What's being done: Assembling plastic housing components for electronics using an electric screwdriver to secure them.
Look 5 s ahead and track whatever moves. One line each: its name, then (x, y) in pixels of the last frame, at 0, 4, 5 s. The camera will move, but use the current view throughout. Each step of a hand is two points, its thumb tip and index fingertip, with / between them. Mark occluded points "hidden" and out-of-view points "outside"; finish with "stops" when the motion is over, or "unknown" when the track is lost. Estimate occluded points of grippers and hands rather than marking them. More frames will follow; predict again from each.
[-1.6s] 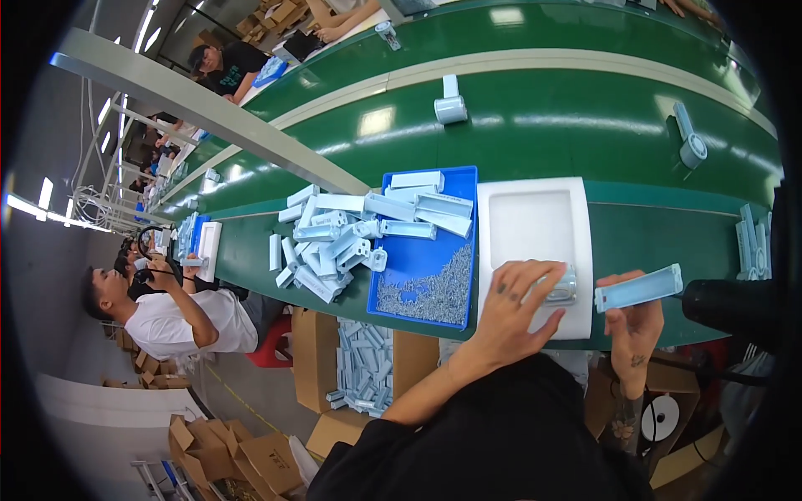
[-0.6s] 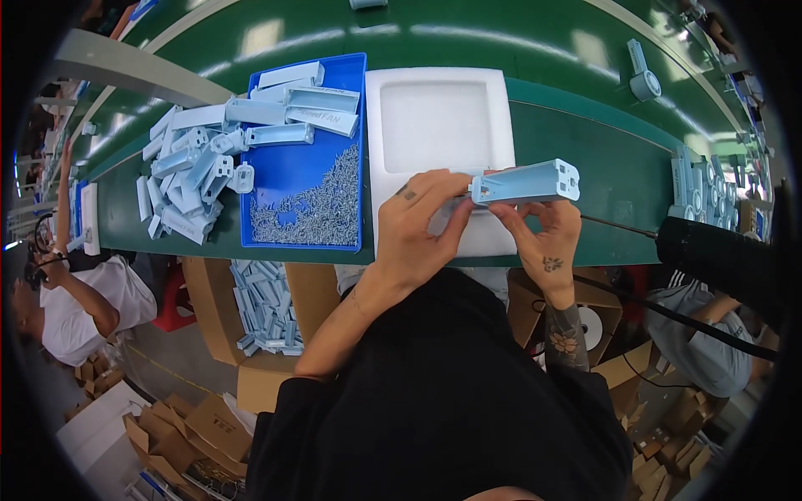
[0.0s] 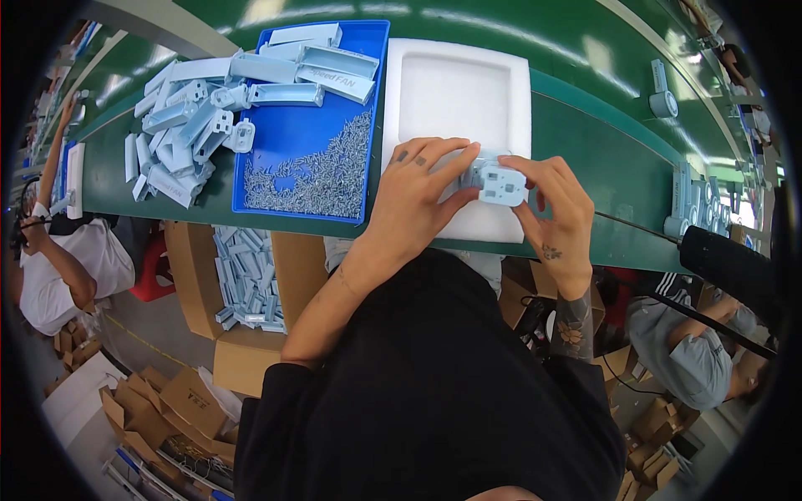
black electric screwdriver: (729, 266) hidden (715, 418)
light blue fan handle shell: (501, 183) (521, 182) (521, 182)
left hand: (464, 193)/(478, 150) (443, 196)/(442, 184) (451, 204)/(447, 185)

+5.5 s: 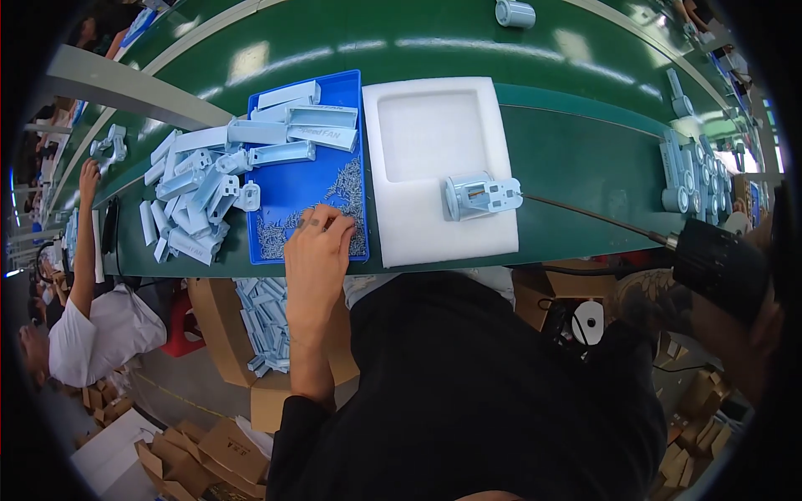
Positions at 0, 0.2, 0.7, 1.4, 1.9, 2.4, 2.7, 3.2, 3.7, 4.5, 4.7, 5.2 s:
black electric screwdriver: (629, 239) (629, 226) (627, 200) (605, 190) (603, 193) (664, 223) (646, 212) (631, 214) (635, 219) (621, 208) (612, 192) (597, 188)
left hand: (352, 229)/(348, 222) (354, 223)/(349, 223) (400, 224)/(394, 226) (471, 209)/(472, 196) (468, 204)/(474, 194) (457, 200)/(463, 192) (453, 207)/(458, 195) (467, 214)/(472, 201) (465, 214)/(466, 203) (471, 214)/(471, 182) stops

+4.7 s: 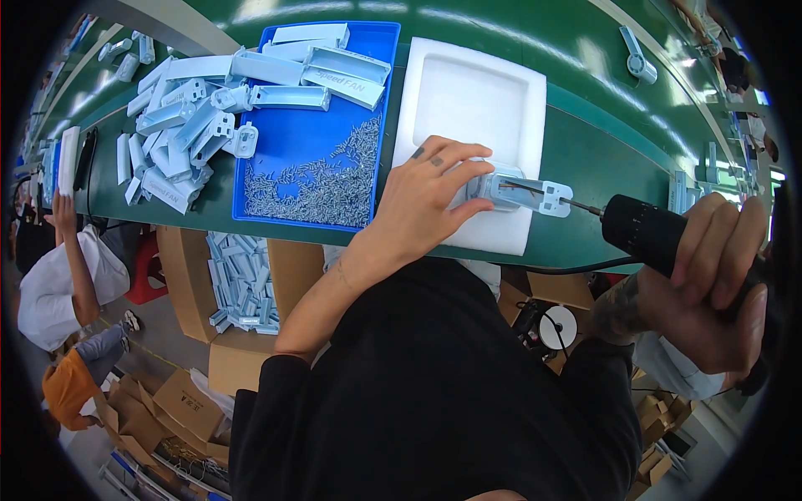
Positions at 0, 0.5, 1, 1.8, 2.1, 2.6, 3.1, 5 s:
black electric screwdriver: (664, 238) (656, 231) (649, 216) (672, 231) (671, 237) (675, 261) (675, 260) (656, 241)
left hand: (485, 204)/(492, 167) (488, 209)/(493, 171) (485, 207)/(494, 171) (355, 180)/(339, 186) (379, 193)/(369, 185) (485, 213)/(482, 198) (493, 210)/(488, 194) (489, 211)/(490, 179)
right hand: (749, 330)/(768, 249) (750, 311)/(760, 230) (742, 268)/(736, 219) (750, 265)/(727, 253) (746, 274)/(726, 255) (722, 331)/(726, 282) (733, 318)/(755, 256) (731, 333)/(768, 231)

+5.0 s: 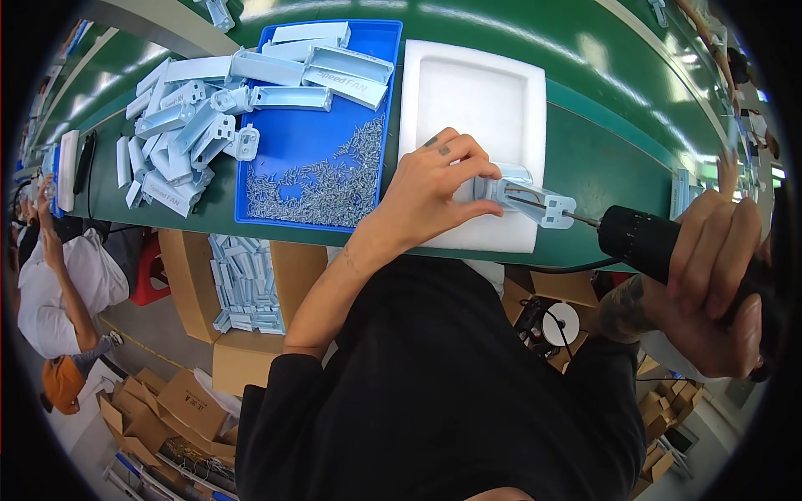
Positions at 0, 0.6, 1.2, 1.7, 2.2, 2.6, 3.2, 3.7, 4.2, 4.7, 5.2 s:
black electric screwdriver: (662, 247) (661, 246) (655, 244) (651, 242) (739, 281) (718, 234) (715, 233) (730, 255) (723, 287) stops
light blue fan handle shell: (539, 204) (539, 204) (539, 204) (539, 204) (550, 209) outside outside stops
light blue round fan head: (497, 187) (497, 187) (497, 187) (497, 187) (499, 195) outside outside stops
light blue round fan head: (132, 56) (132, 56) (132, 56) (132, 56) (132, 56) (132, 56) outside outside (460, 174) (498, 209) (520, 221)
left hand: (494, 211)/(494, 179) (498, 212)/(492, 181) (497, 212)/(495, 181) (496, 209)/(496, 182) (489, 203)/(495, 169) (494, 17)/outside outside outside (457, 197)/(445, 140) (474, 227)/(478, 176) (503, 237)/(511, 184)
right hand: (732, 339)/(772, 241) (746, 288)/(739, 279) (734, 310)/(735, 291) (726, 318)/(748, 249) unknown

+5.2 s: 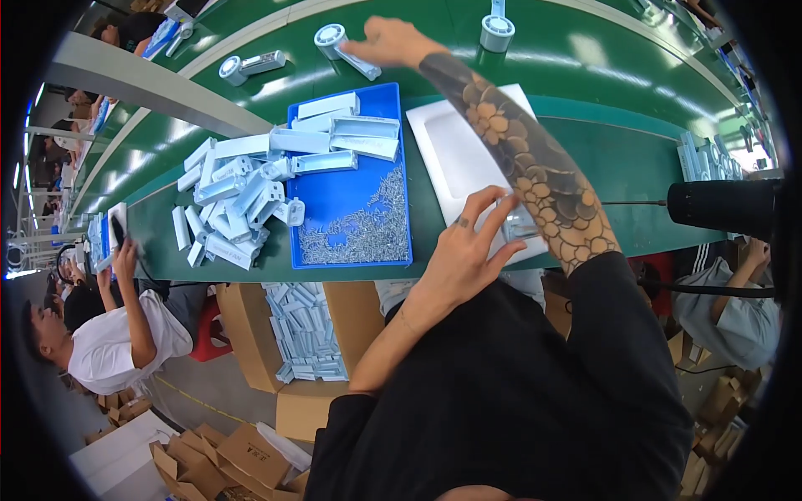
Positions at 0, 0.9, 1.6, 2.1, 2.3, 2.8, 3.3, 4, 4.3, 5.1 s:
black electric screwdriver: (727, 207) (727, 207) (727, 207) (727, 207) (727, 207) (727, 207) (727, 207) (727, 207) (727, 207) (746, 146)
light blue fan handle shell: (323, 162) (323, 162) (530, 190) (593, 180) (592, 189) (566, 187) (543, 212) (532, 218) (535, 213) (546, 212)
left hand: (519, 244)/(512, 196) (524, 226)/(524, 192) (496, 228)/(465, 175) (510, 228)/(505, 186) (517, 217)/(522, 196) (522, 218)/(524, 196) (505, 230)/(509, 189) (511, 233)/(512, 194) (504, 231)/(510, 193) (383, 221)/(375, 225)
right hand: (337, 52)/(369, 44) (313, 139)/(329, 117) (534, 210)/(545, 157) (547, 218)/(559, 192) (561, 219)/(567, 194) (542, 215)/(551, 194) (544, 221)/(537, 196) (542, 222)/(533, 194) (533, 223)/(528, 191) unknown

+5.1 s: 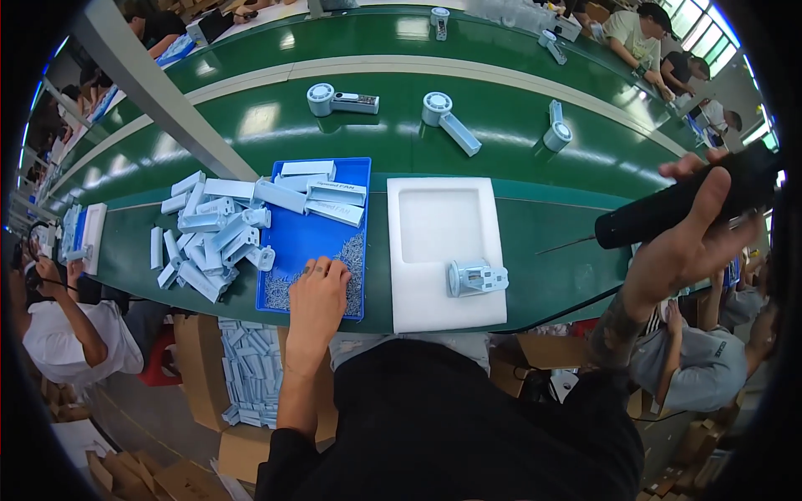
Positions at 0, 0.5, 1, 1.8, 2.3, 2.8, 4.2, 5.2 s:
black electric screwdriver: (677, 204) (648, 196) (636, 309) (607, 292) (590, 298) hidden (549, 253) (587, 270)
left hand: (348, 275)/(340, 277) (402, 274)/(406, 266) (467, 290)/(471, 280) (469, 296)/(469, 284) (469, 308)/(473, 291) (345, 286)/(341, 276) (454, 283)/(460, 273) (467, 288)/(467, 279)
right hand: (728, 179)/(737, 160) (687, 140)/(676, 121) (723, 215)/(708, 178) (740, 292)/(732, 218) (768, 300)/(768, 190) unknown

